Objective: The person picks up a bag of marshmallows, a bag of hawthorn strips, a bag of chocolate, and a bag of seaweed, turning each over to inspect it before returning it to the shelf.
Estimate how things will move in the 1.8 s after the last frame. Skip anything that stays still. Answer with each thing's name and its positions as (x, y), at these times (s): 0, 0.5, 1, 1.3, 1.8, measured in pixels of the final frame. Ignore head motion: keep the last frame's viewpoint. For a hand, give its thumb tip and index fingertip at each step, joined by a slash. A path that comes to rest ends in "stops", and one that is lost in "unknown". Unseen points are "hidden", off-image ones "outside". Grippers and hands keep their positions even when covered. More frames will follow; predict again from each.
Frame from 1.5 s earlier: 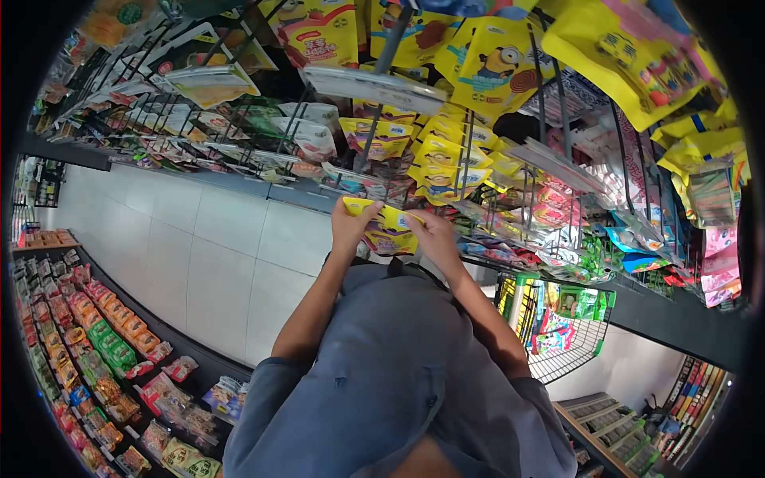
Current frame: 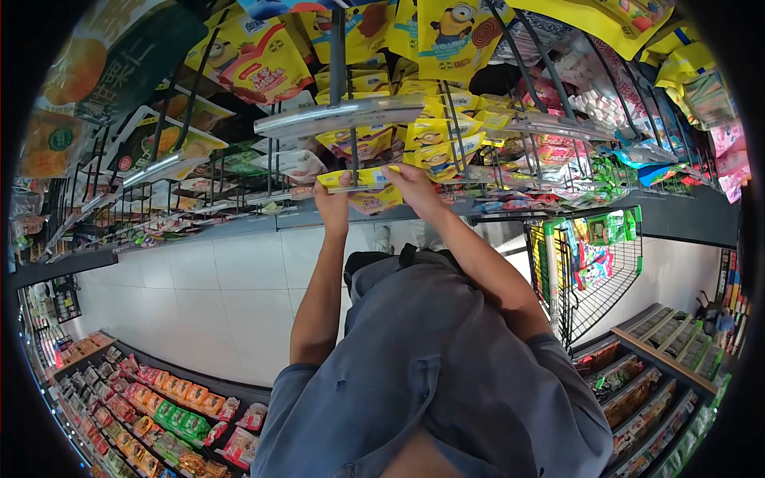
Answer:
yellow snack bag: (365, 188) (362, 165) (369, 164) stops
left hand: (347, 174)/(340, 174) (344, 156)/(338, 152) (342, 160)/(346, 162) (388, 219)/(390, 221) (540, 257)/(542, 251)
right hand: (386, 167)/(379, 173) (392, 152)/(380, 161) (394, 168)/(394, 169) (431, 221)/(423, 225) (551, 271)/(541, 271)

